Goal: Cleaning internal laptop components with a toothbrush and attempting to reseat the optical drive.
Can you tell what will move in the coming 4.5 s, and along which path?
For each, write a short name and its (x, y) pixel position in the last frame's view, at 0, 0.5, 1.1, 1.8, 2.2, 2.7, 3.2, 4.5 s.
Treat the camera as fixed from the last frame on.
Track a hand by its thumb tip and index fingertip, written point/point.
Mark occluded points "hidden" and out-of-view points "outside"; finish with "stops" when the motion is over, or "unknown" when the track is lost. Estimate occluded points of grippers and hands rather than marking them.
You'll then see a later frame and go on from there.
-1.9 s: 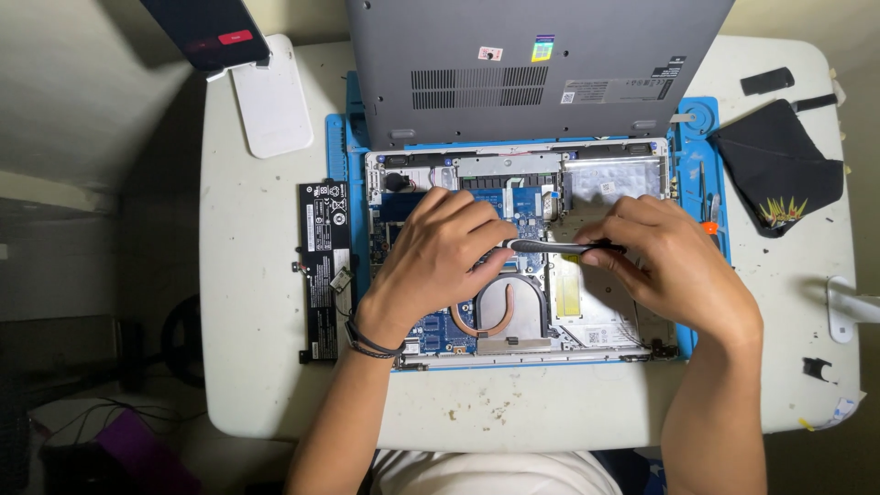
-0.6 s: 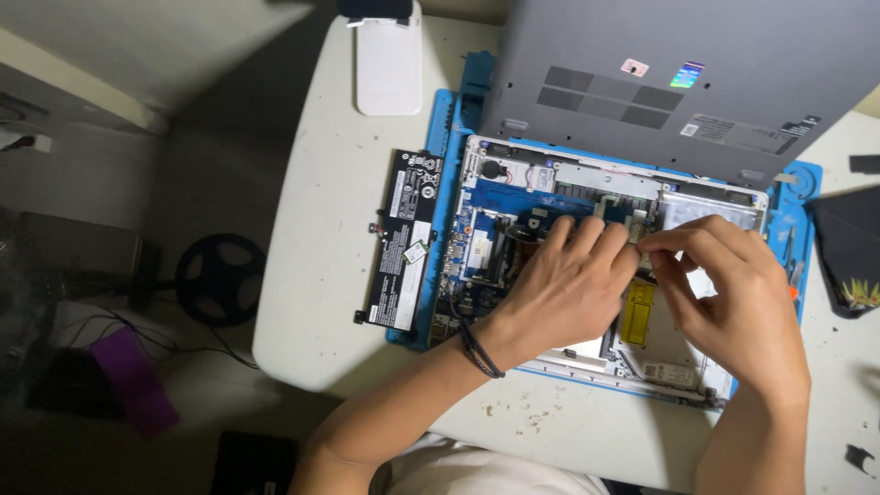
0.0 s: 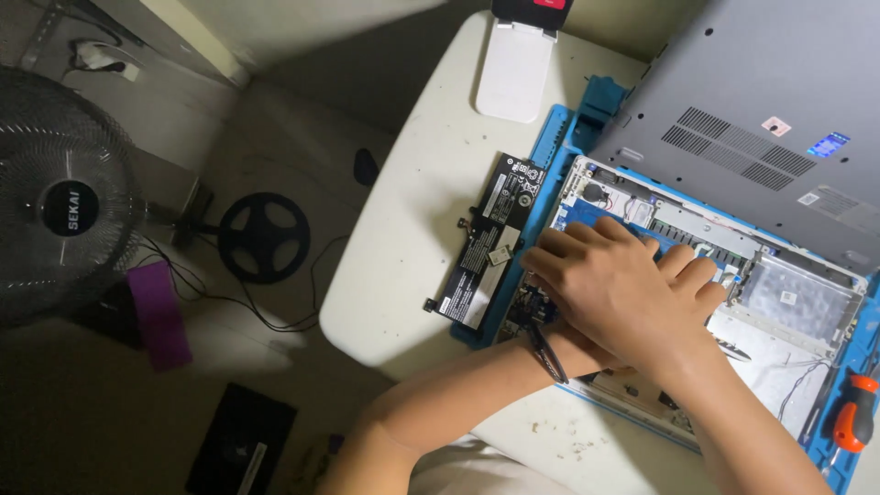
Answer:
white and gray toothbrush: (729, 349) (720, 344) (717, 343) (746, 337) (726, 329) (738, 301) (781, 301) (783, 310)
small wireless card with white label: (499, 256) (494, 264) (593, 277) (738, 295) (732, 274) (663, 221) (707, 274) (708, 280)
left hand: (687, 303)/(688, 300) (686, 285)/(689, 304) (676, 319)/(693, 313) (739, 300)/(758, 293) (754, 280)/(752, 271) (680, 226)/(689, 217) (720, 277)/(706, 273) (727, 285)/(708, 287)
right hand: (548, 260)/(553, 283) (526, 256)/(516, 275) (515, 265)/(518, 282) (746, 308)/(752, 302) (740, 332)/(739, 307) (771, 334)/(774, 322) (807, 319)/(816, 318) (816, 328)/(823, 335)

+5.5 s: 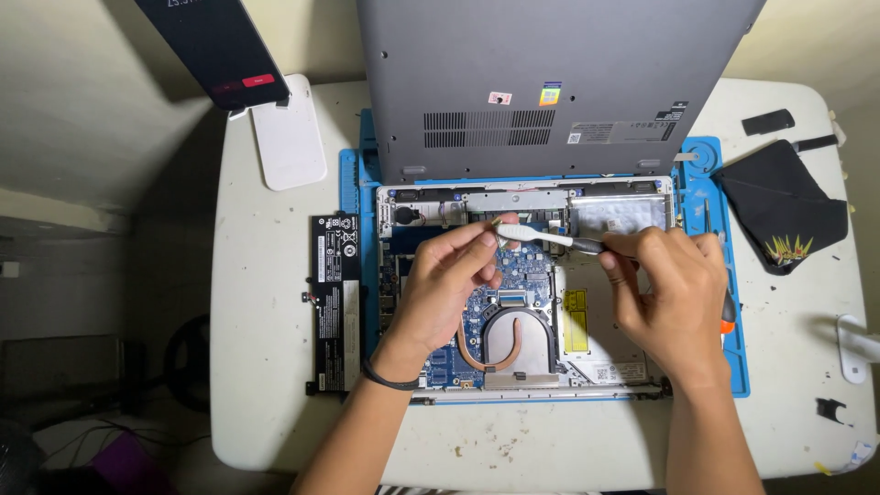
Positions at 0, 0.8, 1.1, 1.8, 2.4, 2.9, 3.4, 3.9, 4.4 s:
white and gray toothbrush: (577, 243) (588, 241) (596, 241) (572, 250) (566, 255) (585, 246) (580, 248) (599, 239) (586, 244)
small wireless card with white label: (498, 232) (506, 244) (504, 245) (510, 253) (511, 259) (499, 247) (505, 249) (500, 242) (506, 248)
left hand: (493, 242)/(512, 217) (500, 244)/(519, 255) (500, 245)/(520, 256) (506, 252)/(529, 240) (505, 255)/(525, 242) (494, 248)/(512, 254) (498, 248)/(512, 267) (492, 244)/(518, 236) (500, 251)/(519, 249)
right hand: (610, 249)/(611, 253) (629, 243)/(621, 251) (631, 243)/(631, 247) (609, 252)/(608, 259) (591, 259)/(596, 269) (624, 252)/(624, 262) (619, 255)/(618, 261) (631, 246)/(634, 251) (622, 251)/(627, 258)

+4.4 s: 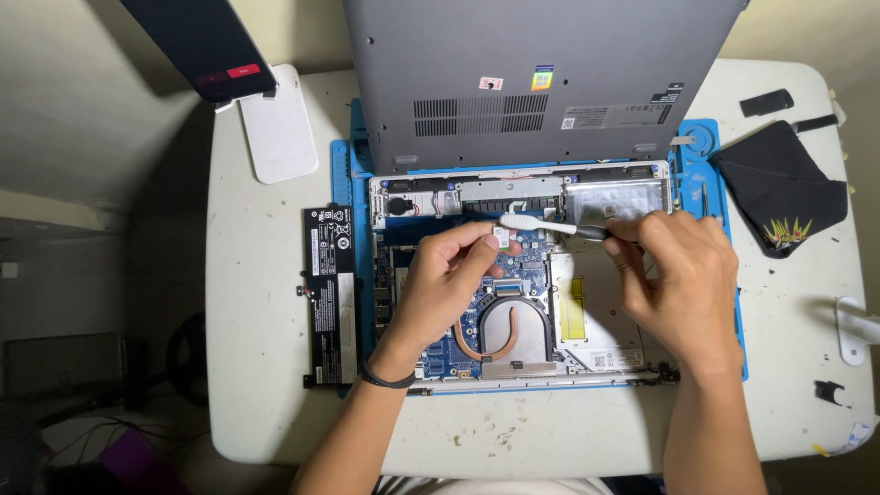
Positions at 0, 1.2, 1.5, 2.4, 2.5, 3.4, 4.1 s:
white and gray toothbrush: (582, 231) (579, 235) (574, 237) (579, 232) (578, 242) (580, 252) (586, 235)
left hand: (494, 240)/(514, 238) (493, 238)/(508, 261) (495, 241)/(513, 259) (494, 238)/(506, 221) (491, 237)/(505, 224) (491, 243)/(506, 235) (488, 238)/(513, 218)
right hand: (618, 237)/(624, 245) (615, 241)/(619, 249) (609, 244)/(612, 247) (613, 239)/(620, 249) (612, 247)/(620, 255) (611, 255)/(625, 268) (622, 237)/(624, 247)

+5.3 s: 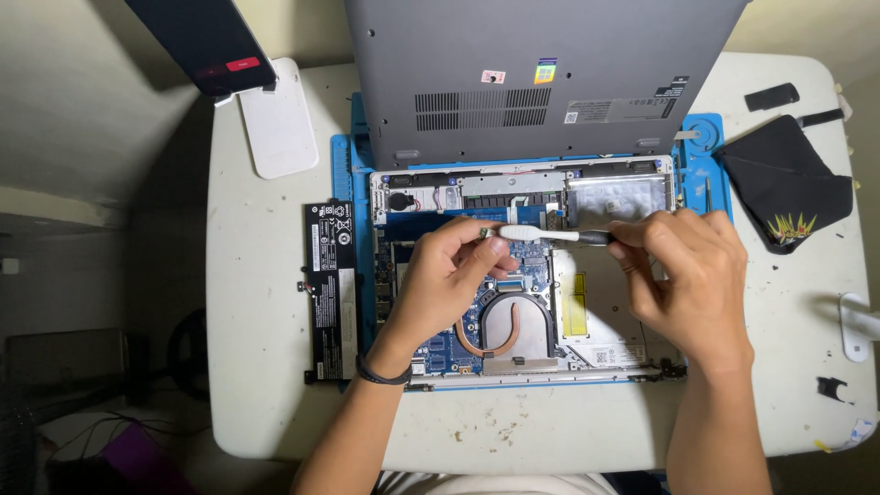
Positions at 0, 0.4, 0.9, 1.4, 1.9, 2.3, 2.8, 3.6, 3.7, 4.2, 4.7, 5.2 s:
white and gray toothbrush: (583, 237) (595, 233) (575, 236) (531, 285) (559, 256) (567, 233) (573, 234) (587, 229) (592, 225) (586, 230) (585, 229) (575, 243)
small wireless card with white label: (491, 232) (492, 229) (521, 264) (521, 293) (543, 271) (498, 236) (502, 239) (501, 229) (499, 228) (509, 235) (503, 232) (502, 224)
left hand: (500, 246)/(511, 241) (495, 238)/(512, 253) (535, 274)/(529, 285) (524, 294)/(519, 313) (543, 277)/(541, 275) (500, 238)/(500, 236) (507, 246)/(504, 250) (503, 241)/(499, 249) (501, 243)/(496, 247) (512, 248)/(503, 256) (505, 243)/(501, 247) (494, 246)/(511, 219)
right hand: (625, 235)/(625, 245) (633, 233)/(636, 244) (571, 271)/(581, 247) (535, 293)/(540, 293) (556, 270)/(557, 274) (578, 241)/(589, 233) (588, 238)/(612, 247) (604, 233)/(620, 244) (610, 226)/(634, 243) (601, 234)/(620, 243) (603, 234)/(626, 248) (592, 247)/(606, 254)

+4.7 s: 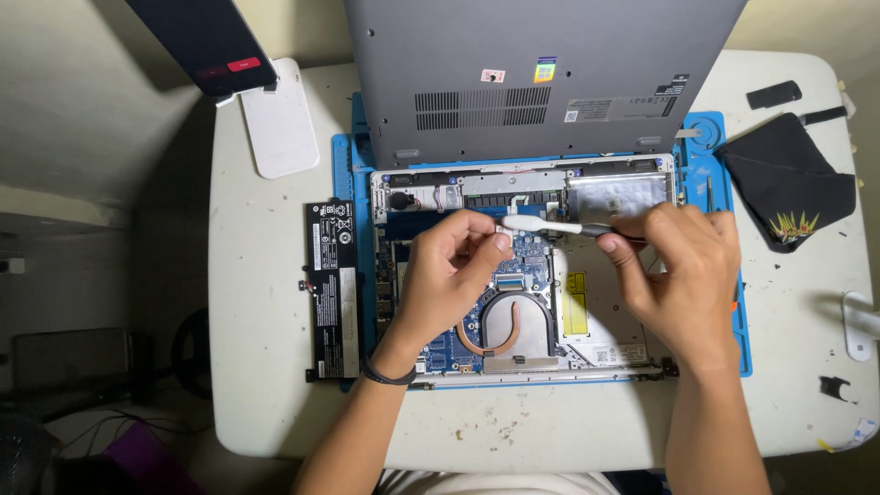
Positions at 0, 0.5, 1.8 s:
white and gray toothbrush: (586, 228) (575, 242) (551, 239)
left hand: (505, 242)/(501, 246) (494, 245)/(512, 218) (478, 238)/(502, 234)
right hand: (603, 233)/(626, 246) (592, 246)/(607, 253) (572, 232)/(589, 228)

